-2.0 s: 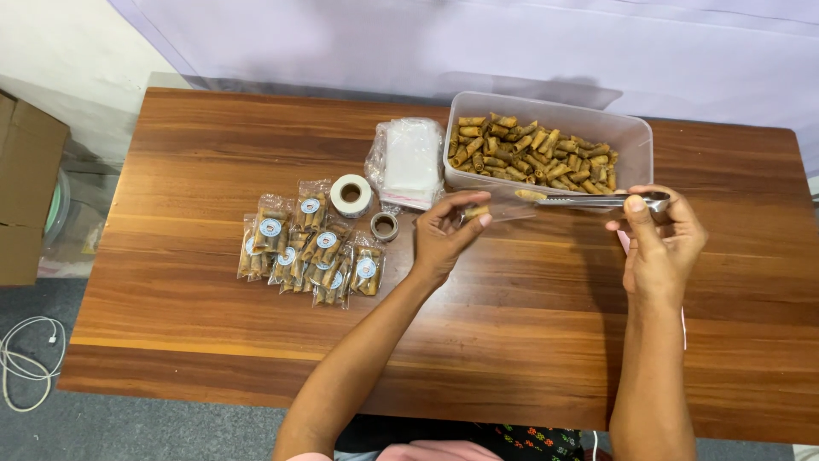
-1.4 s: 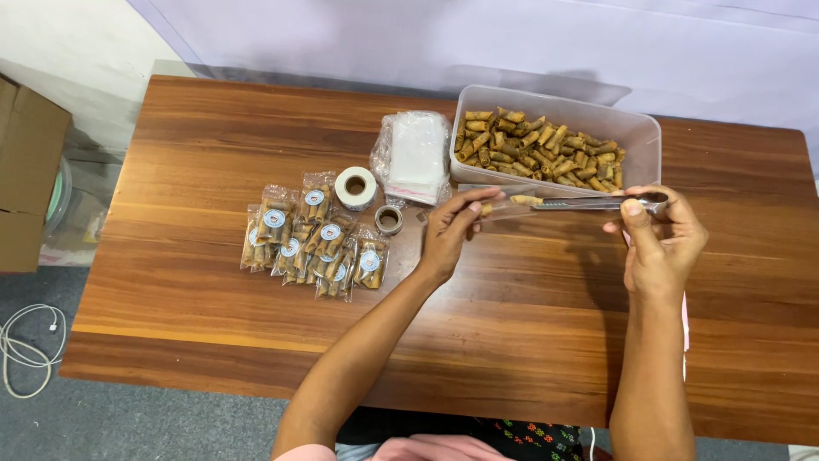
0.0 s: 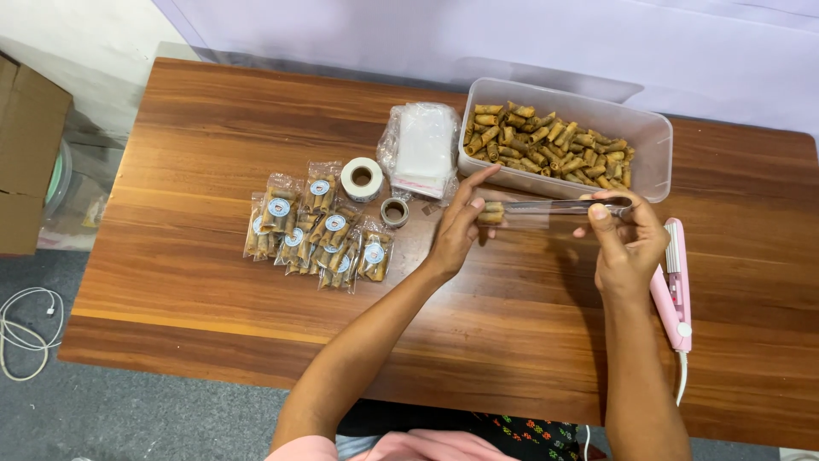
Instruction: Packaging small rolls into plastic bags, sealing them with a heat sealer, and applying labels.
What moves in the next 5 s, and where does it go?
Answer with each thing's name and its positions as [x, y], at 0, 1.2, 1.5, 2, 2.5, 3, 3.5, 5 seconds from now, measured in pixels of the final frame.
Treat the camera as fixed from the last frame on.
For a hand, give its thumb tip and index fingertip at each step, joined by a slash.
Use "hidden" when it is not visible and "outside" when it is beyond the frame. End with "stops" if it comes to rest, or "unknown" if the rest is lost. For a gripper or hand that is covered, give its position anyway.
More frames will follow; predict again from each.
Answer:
metal tongs: [563, 207] [600, 198] [627, 185] [611, 167] [567, 155] [617, 166] [620, 199] [610, 209]
small clear plastic bag: [512, 214] [514, 203] [520, 197] [516, 202] [511, 197] [506, 189] [512, 192] [513, 203]
small fried roll: hidden hidden hidden hidden hidden [558, 144] [551, 185] [533, 200]
left hand: [479, 200]/[492, 165] [504, 214]/[496, 197] [501, 209]/[497, 199] [507, 205]/[501, 199] [501, 201]/[494, 191] [478, 188]/[479, 179] [485, 194]/[484, 179] [490, 198]/[486, 174]
right hand: [598, 205]/[605, 198] [639, 199]/[644, 192] [667, 190]/[672, 187] [639, 178]/[655, 172] [584, 154]/[597, 146] [651, 173]/[664, 170] [652, 205]/[669, 201] [643, 211]/[659, 206]

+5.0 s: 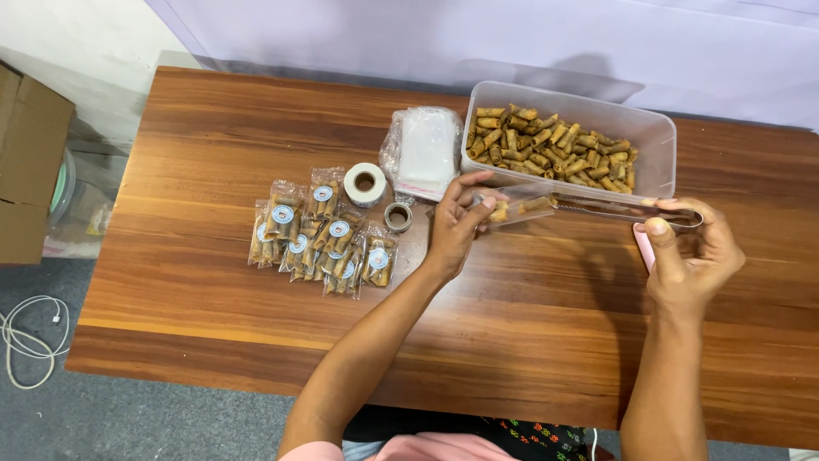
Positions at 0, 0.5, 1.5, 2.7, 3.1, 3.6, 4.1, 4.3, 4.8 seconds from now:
metal tongs: [617, 211] [608, 217] [588, 208] [574, 206] [569, 206] [588, 202] stops
small fried roll: [539, 204] [520, 206] [515, 202] hidden hidden hidden hidden hidden hidden
left hand: [496, 202]/[491, 178] [490, 201]/[486, 175] [494, 200]/[487, 174] [489, 197]/[481, 175] [491, 199]/[489, 178] [496, 202]/[494, 178] [494, 201]/[494, 184] [501, 206]/[502, 186] [507, 215]/[506, 183]
right hand: [651, 213]/[667, 208] [647, 224]/[665, 217] [622, 211]/[631, 205] [611, 214]/[623, 207] [604, 211]/[613, 202] [626, 207]/[636, 204] [620, 213]/[632, 202] stops

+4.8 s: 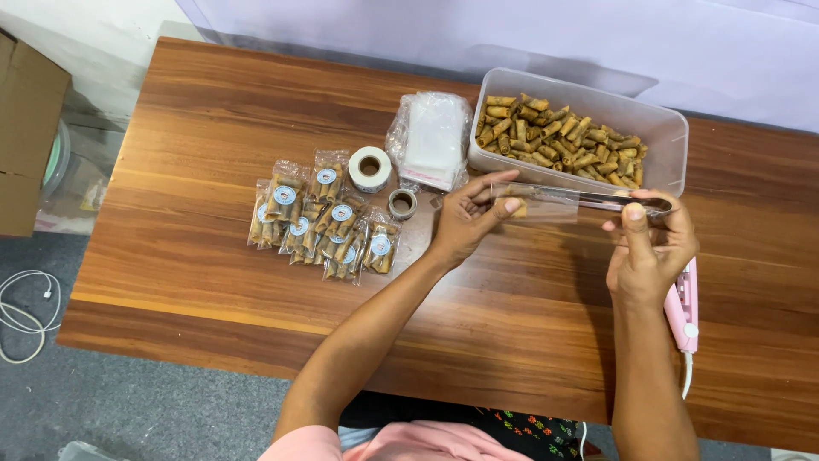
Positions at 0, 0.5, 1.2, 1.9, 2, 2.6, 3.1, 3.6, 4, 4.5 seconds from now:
metal tongs: [594, 200] [576, 200] [581, 201] [598, 195] [603, 195] [659, 179] [648, 144] [630, 135] [652, 150] [635, 198]
small clear plastic bag: [537, 204] [535, 208] [530, 195] [530, 191] [526, 191] [517, 183] [511, 186] [516, 185] stops
small fried roll: hidden hidden hidden hidden hidden hidden hidden [578, 129] [585, 133] [566, 177]
left hand: [515, 205]/[516, 173] [515, 206]/[501, 176] [506, 195]/[501, 160] [506, 193]/[509, 171] [512, 198]/[509, 174] [509, 192]/[499, 167] [510, 194]/[493, 169] [510, 190]/[490, 167] [507, 190]/[490, 166] [510, 198]/[496, 168]
right hand: [631, 204]/[639, 198] [618, 206]/[624, 201] [618, 205]/[628, 199] [636, 201]/[645, 195] [642, 203]/[651, 195] [696, 188]/[701, 188] [678, 140]/[689, 150] [651, 133]/[664, 132] [688, 150]/[692, 155] [674, 202]/[681, 204]

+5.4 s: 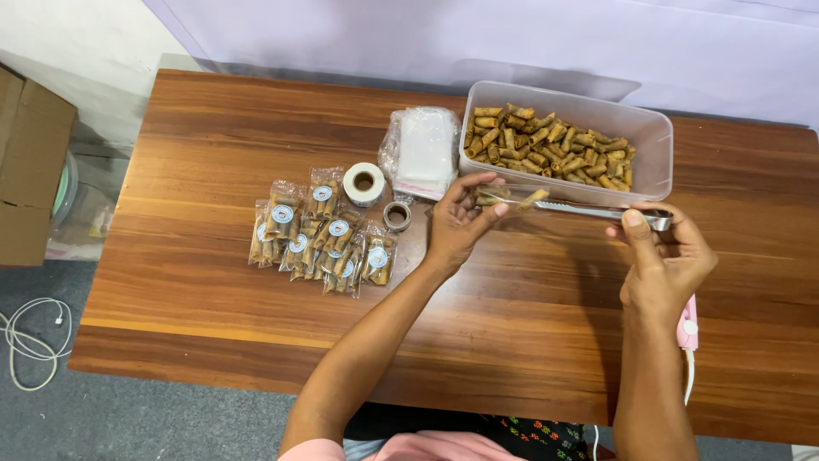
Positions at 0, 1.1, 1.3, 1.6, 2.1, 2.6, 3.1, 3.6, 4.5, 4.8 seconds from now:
metal tongs: [599, 213] [588, 207] [599, 208] [577, 211] [596, 210] [587, 207] [620, 199] [653, 182] [611, 176] [623, 166]
small fried roll: [532, 200] [521, 211] [518, 208] [516, 203] [515, 202] [506, 198] stops
left hand: [504, 209]/[494, 176] [513, 216]/[518, 184] [511, 211]/[512, 180] [517, 224]/[512, 180] [516, 224]/[505, 191] [512, 218]/[501, 186] [504, 213]/[492, 184] [507, 218]/[492, 190] [511, 211]/[491, 190] [509, 209]/[491, 189]
right hand: [633, 210]/[641, 209] [622, 203]/[631, 202] [631, 205]/[639, 204] [613, 209]/[620, 206] [628, 208]/[636, 206] [621, 208]/[627, 205] [655, 207]/[662, 201] [689, 188]/[693, 195] [625, 176]/[644, 168] [647, 168]/[660, 164]

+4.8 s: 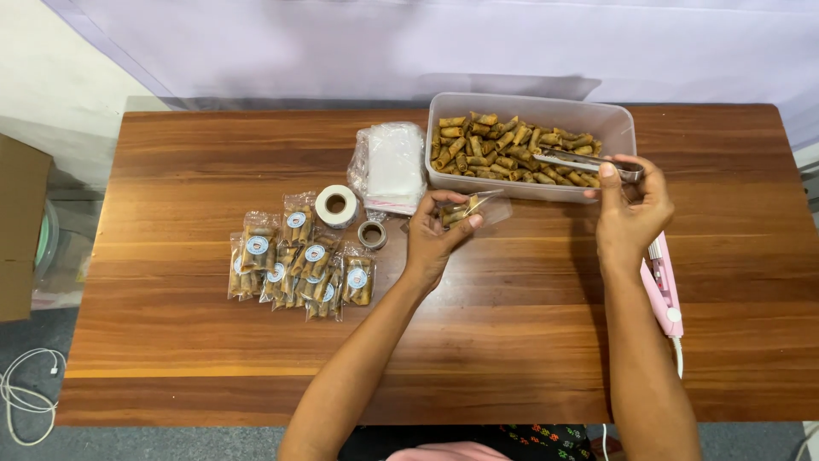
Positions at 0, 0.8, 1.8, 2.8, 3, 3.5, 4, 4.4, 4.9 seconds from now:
metal tongs: [586, 164] [593, 170] [565, 193] [547, 195] [551, 192] [578, 164] [550, 169] stops
small fried roll: hidden [531, 166] [505, 202] [479, 208] [479, 209] [480, 209] hidden hidden hidden
left hand: [479, 218]/[460, 199] [474, 222]/[453, 194] [478, 225]/[456, 193] [473, 221]/[460, 194] [472, 225]/[455, 194] [472, 223]/[453, 192] [464, 221]/[440, 190] [464, 217]/[435, 189] [470, 216]/[457, 189]
right hand: [609, 164]/[621, 159] [624, 168]/[630, 171] [589, 185]/[594, 184] [567, 190]/[573, 184] [576, 187]/[583, 182] [603, 172]/[618, 162] [562, 178]/[604, 171] [472, 233]/[489, 215] [503, 209]/[508, 207]

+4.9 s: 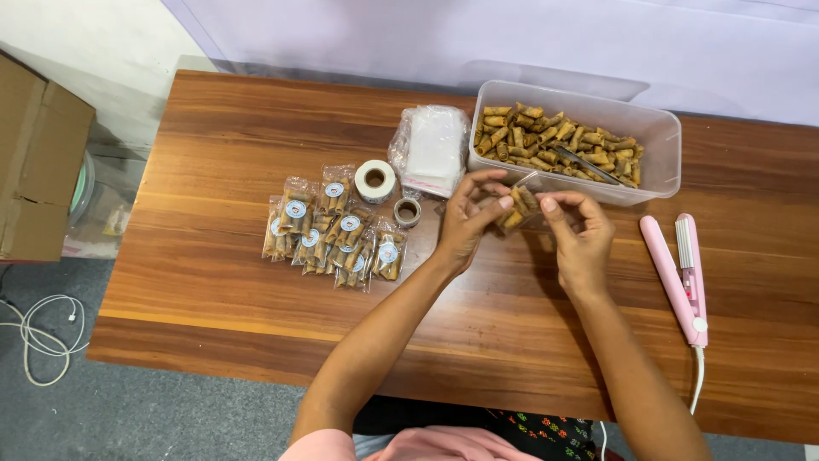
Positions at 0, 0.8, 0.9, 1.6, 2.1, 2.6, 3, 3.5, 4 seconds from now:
small clear plastic bag: [516, 207] [522, 224] [522, 225] [526, 230] [521, 239] stops
left hand: [510, 198]/[499, 171] [527, 209]/[521, 196] [530, 212]/[523, 197] [521, 208]/[515, 205] [522, 212]/[517, 212] [537, 220]/[525, 207] stops
right hand: [544, 194]/[549, 194] [549, 210]/[554, 207] [549, 211]/[554, 209] [553, 212]/[559, 210] [540, 217]/[546, 212] [540, 219]/[545, 214] [542, 219]/[546, 214] stops

